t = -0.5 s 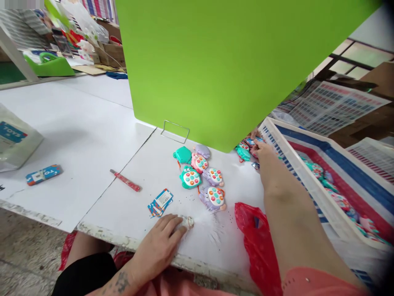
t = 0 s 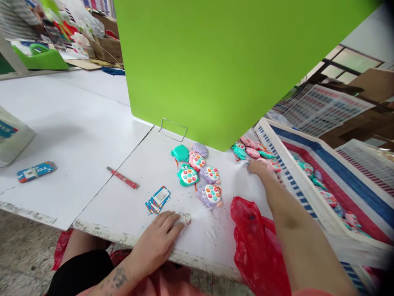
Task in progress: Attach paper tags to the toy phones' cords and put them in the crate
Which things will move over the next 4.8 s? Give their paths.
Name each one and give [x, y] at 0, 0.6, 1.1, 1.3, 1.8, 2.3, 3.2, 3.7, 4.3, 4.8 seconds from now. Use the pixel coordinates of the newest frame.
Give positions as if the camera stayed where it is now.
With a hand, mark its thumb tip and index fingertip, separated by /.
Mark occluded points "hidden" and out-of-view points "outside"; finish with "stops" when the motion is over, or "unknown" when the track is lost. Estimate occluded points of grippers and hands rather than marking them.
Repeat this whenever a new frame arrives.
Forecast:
red plastic bag: [257, 245] [257, 245] [257, 245] outside [269, 293] [255, 284] [261, 276] outside outside outside
small bunch of blue paper tags: hidden [243, 172] [242, 176] [246, 171] [276, 254] [250, 247] [237, 271] outside outside outside
left hand: [174, 233]/[186, 223] [174, 234]/[186, 223] [201, 254]/[217, 243] outside [230, 285]/[226, 284] [228, 284]/[230, 283] [235, 272]/[232, 273] outside outside outside

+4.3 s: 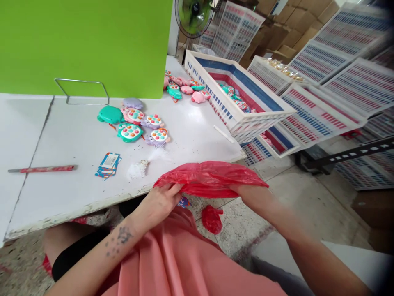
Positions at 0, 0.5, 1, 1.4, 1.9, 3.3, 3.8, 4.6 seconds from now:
red plastic bag: [209, 179] [208, 205] [225, 214] hidden hidden hidden hidden hidden
small bunch of blue paper tags: [183, 201] [189, 211] [133, 178] [97, 160] [100, 161] [100, 161] [100, 161] hidden
thin clear plastic tag fastener: hidden hidden hidden hidden hidden hidden [113, 167] [119, 151]
left hand: [177, 199]/[183, 199] [189, 216]/[195, 222] [135, 180]/[137, 188] [97, 162]/[96, 161] [124, 176]/[127, 171] [106, 177]/[109, 178] [89, 182]/[99, 183] [107, 165]/[108, 154]
right hand: [232, 186]/[218, 182] [229, 192]/[217, 188] [237, 203]/[232, 199] [178, 177]/[171, 177] [138, 180]/[128, 165] [120, 175]/[109, 175] [136, 140]/[137, 143] [123, 151]/[123, 153]

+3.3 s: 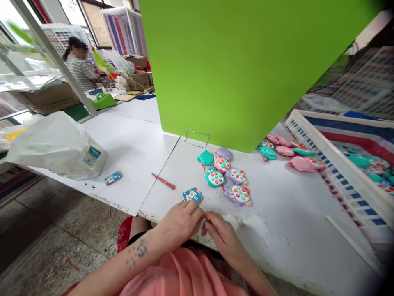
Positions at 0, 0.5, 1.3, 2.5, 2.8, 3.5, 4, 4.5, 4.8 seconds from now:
blue and white paper tag: hidden hidden [197, 196] [201, 195] [201, 196] [200, 195] [203, 196] [206, 205] [206, 205]
thin clear plastic tag fastener: hidden [209, 216] [209, 197] [204, 199] hidden hidden hidden hidden hidden
left hand: [199, 218]/[198, 218] [193, 219]/[196, 223] [192, 197]/[196, 188] [205, 197]/[204, 196] [205, 198]/[205, 194] [201, 197]/[202, 191] [202, 199]/[205, 194] [204, 203]/[204, 200] [205, 202]/[202, 201]
right hand: [208, 223]/[200, 216] [232, 203]/[230, 204] [213, 200]/[210, 199] [207, 197]/[205, 199] [208, 198]/[206, 200] [209, 201]/[207, 203] [208, 200]/[207, 202] [205, 202]/[206, 204] [205, 204]/[211, 200]

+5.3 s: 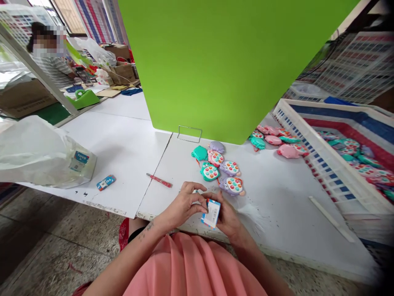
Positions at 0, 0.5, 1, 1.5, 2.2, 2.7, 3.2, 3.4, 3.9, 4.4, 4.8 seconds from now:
purple toy phone: [233, 186] [233, 186] [233, 186] [236, 184] [237, 187] [233, 186] [235, 184] [234, 186] [232, 184] [227, 188] [225, 192]
blue and white paper tag: [211, 213] [212, 216] [241, 215] [246, 206] [240, 206] [229, 206] [230, 203] [227, 199] [221, 191] [216, 194] [211, 195]
left hand: [208, 207]/[207, 209] [215, 201]/[214, 205] [228, 195]/[229, 197] [227, 191]/[226, 192] [234, 195]/[234, 197] [227, 195]/[231, 196] [230, 194]/[237, 193] [229, 196]/[236, 192] [228, 210]/[235, 210] [215, 188]/[213, 186] [212, 189]/[211, 189]
right hand: [215, 192]/[202, 199] [216, 212]/[212, 209] [245, 210]/[243, 214] [250, 204]/[246, 207] [240, 202]/[237, 204] [231, 199]/[229, 202] [231, 194]/[228, 192] [228, 193]/[226, 193] [225, 190]/[222, 187] [220, 191]/[217, 188] [219, 190]/[216, 191]

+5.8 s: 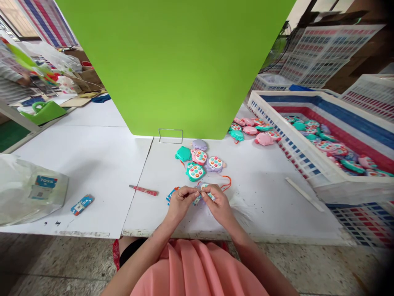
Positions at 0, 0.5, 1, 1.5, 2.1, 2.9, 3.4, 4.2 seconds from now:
purple toy phone: [206, 192] [206, 193] [224, 185] [365, 151] hidden hidden hidden hidden
thin clear plastic tag fastener: hidden hidden hidden hidden hidden [198, 189] [207, 198] [191, 196]
left hand: [199, 194]/[199, 192] [200, 192]/[199, 192] [205, 196]/[207, 190] [207, 212]/[214, 203] [201, 204]/[206, 200] [180, 187]/[182, 186] [175, 198]/[174, 191] [181, 197]/[177, 197]
right hand: [203, 193]/[202, 195] [203, 193]/[201, 194] [240, 167]/[237, 168] [268, 157]/[264, 155] [202, 203]/[200, 187] [207, 192]/[203, 192] [211, 188]/[208, 184] [196, 199]/[192, 197]

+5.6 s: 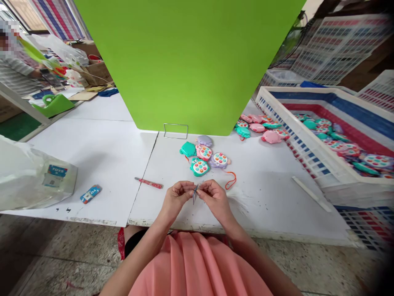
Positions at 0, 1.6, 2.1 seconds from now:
teal toy phone: [199, 167] [219, 185] [215, 195]
blue and white paper tag: [195, 194] [219, 173] [220, 172]
left hand: [195, 191]/[192, 184] [216, 199]/[227, 190] [205, 187]/[207, 195]
right hand: [198, 190]/[201, 188] [222, 175]/[220, 176] [222, 175]/[220, 174]

